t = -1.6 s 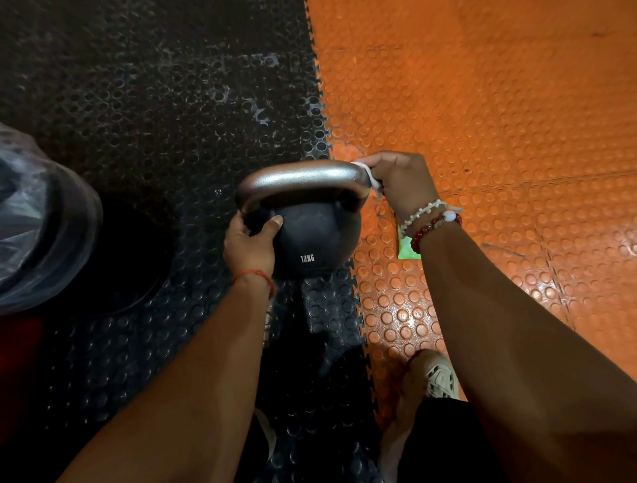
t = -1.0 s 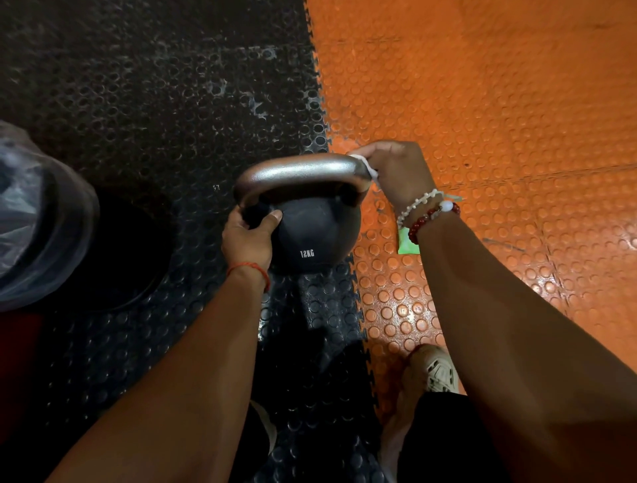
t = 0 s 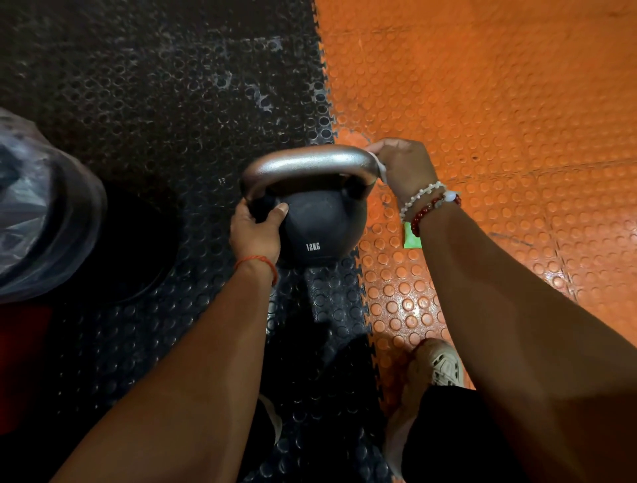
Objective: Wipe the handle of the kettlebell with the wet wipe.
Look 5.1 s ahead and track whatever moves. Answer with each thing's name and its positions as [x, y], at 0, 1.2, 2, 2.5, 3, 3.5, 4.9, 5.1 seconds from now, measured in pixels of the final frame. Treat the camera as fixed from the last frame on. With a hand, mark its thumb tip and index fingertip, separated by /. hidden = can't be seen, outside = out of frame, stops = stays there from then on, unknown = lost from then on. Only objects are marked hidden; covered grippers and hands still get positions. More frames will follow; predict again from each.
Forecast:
white wet wipe: [380, 166] [372, 166] [365, 187] [352, 187] [348, 188] [360, 193] [377, 164] [378, 163]
right hand: [378, 157]/[360, 158] [381, 180]/[375, 154] [384, 177]/[380, 164] [371, 175]/[373, 177] [369, 181]/[371, 183] [380, 179]/[376, 176] [387, 164]/[365, 157] [383, 157]/[363, 155]

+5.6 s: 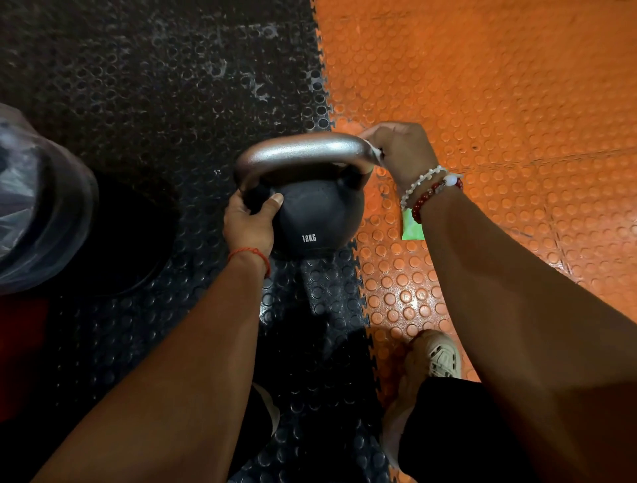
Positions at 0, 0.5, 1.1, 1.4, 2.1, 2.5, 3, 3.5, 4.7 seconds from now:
white wet wipe: [376, 152] [372, 146] [370, 146] [368, 145] [373, 151] [371, 146] [363, 141] [340, 168] [347, 174]
left hand: [280, 196]/[262, 188] [280, 196]/[263, 190] [281, 195]/[261, 190] [280, 196]/[261, 190] [284, 200]/[245, 190] [287, 202]/[282, 197] [326, 175]/[334, 163] [326, 174]/[338, 162] [339, 178]/[347, 171]
right hand: [373, 142]/[353, 144] [370, 143]/[350, 142] [375, 145]/[353, 142] [376, 146]/[352, 141] [376, 143]/[356, 146] [372, 143]/[355, 144] [367, 138]/[360, 125] [365, 207]/[358, 186] [340, 205]/[352, 185]

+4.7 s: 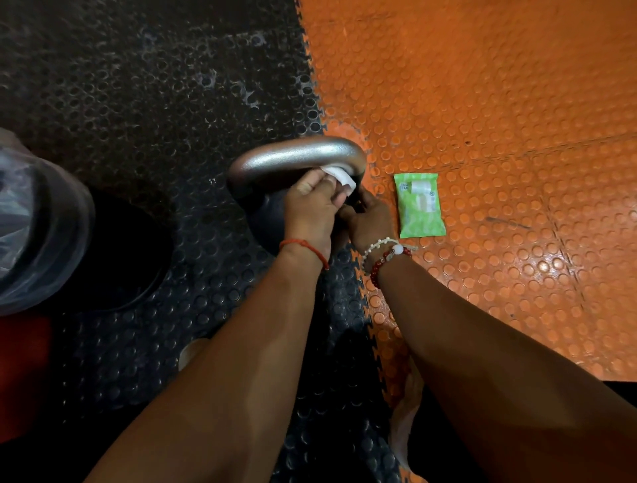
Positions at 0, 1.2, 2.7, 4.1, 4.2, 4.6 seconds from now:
white wet wipe: [340, 177] [330, 174] [356, 159] [356, 146] stops
left hand: [333, 181]/[340, 174] [325, 177]/[327, 166] [326, 183]/[332, 172] [300, 224]/[298, 187] [300, 224]/[294, 188] [299, 223]/[293, 188]
right hand: [335, 208]/[346, 188] [337, 206]/[345, 189] [363, 161]/[357, 173] [370, 147]/[344, 143] [365, 145]/[345, 146] [359, 146]/[340, 136]

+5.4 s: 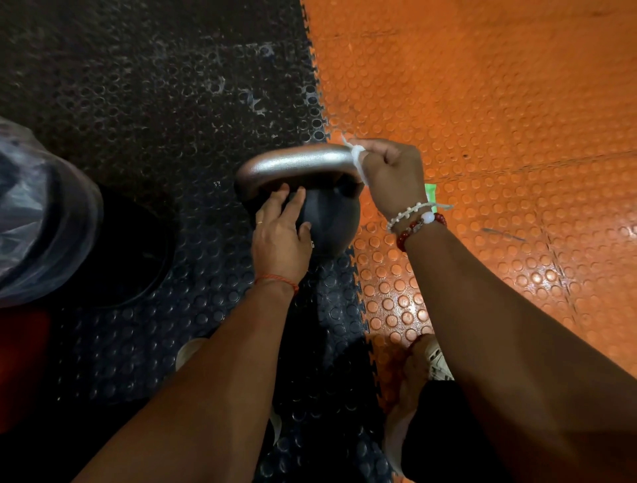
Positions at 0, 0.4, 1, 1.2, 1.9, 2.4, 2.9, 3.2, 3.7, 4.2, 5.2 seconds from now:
white wet wipe: [357, 158] [353, 162] [352, 163] [352, 161] [345, 160] [352, 150] [354, 152] [350, 154] [348, 168] [339, 176] [349, 173]
left hand: [302, 226]/[298, 192] [302, 227]/[297, 193] [300, 227]/[297, 192] [297, 232]/[290, 198] [265, 196]/[253, 192] stops
right hand: [362, 153]/[346, 144] [358, 160]/[346, 144] [362, 170]/[350, 146] [362, 164]/[351, 144] [352, 155]/[339, 143] [358, 141]/[344, 154] [358, 144]/[341, 145] [361, 156]/[343, 140] [357, 166]/[353, 148] [355, 170]/[352, 174] [363, 167]/[360, 165]

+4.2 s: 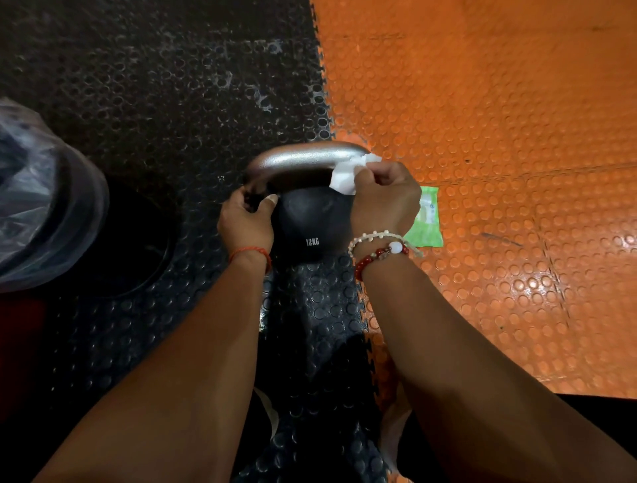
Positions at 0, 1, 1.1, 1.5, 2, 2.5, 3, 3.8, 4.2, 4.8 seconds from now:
white wet wipe: [349, 173] [359, 171] [364, 170] [360, 150] [354, 143] [353, 144] [341, 148] [354, 144] stops
right hand: [365, 168]/[363, 172] [373, 166]/[370, 163] [379, 163]/[373, 158] [370, 145]/[355, 146] [365, 136]/[347, 142] [361, 133]/[343, 140] [349, 137]/[329, 138] [360, 135]/[346, 139] [358, 137]/[342, 140] [355, 136]/[343, 141]

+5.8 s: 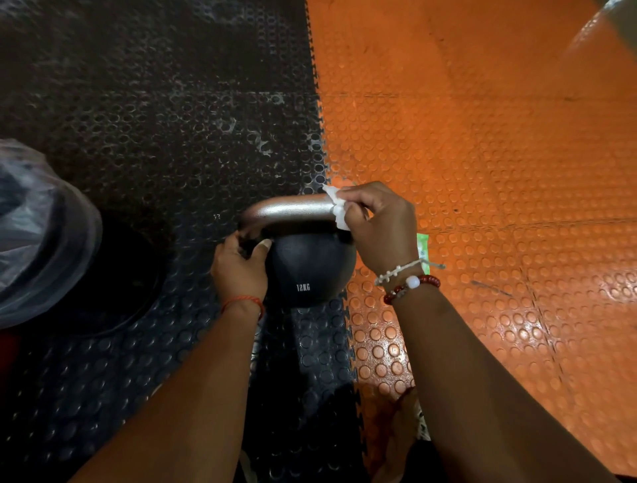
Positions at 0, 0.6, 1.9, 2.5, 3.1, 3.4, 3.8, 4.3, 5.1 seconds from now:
white wet wipe: [337, 207] [336, 207] [339, 204] [339, 216] [340, 219] [338, 218] [341, 222] [335, 220] [324, 223]
right hand: [352, 205]/[336, 197] [349, 212]/[336, 202] [343, 217]/[336, 209] [345, 220]/[347, 219] [338, 223]/[334, 215] [336, 222]/[332, 216] [337, 224]/[336, 216] [332, 223]/[330, 216] [322, 226]/[320, 216]

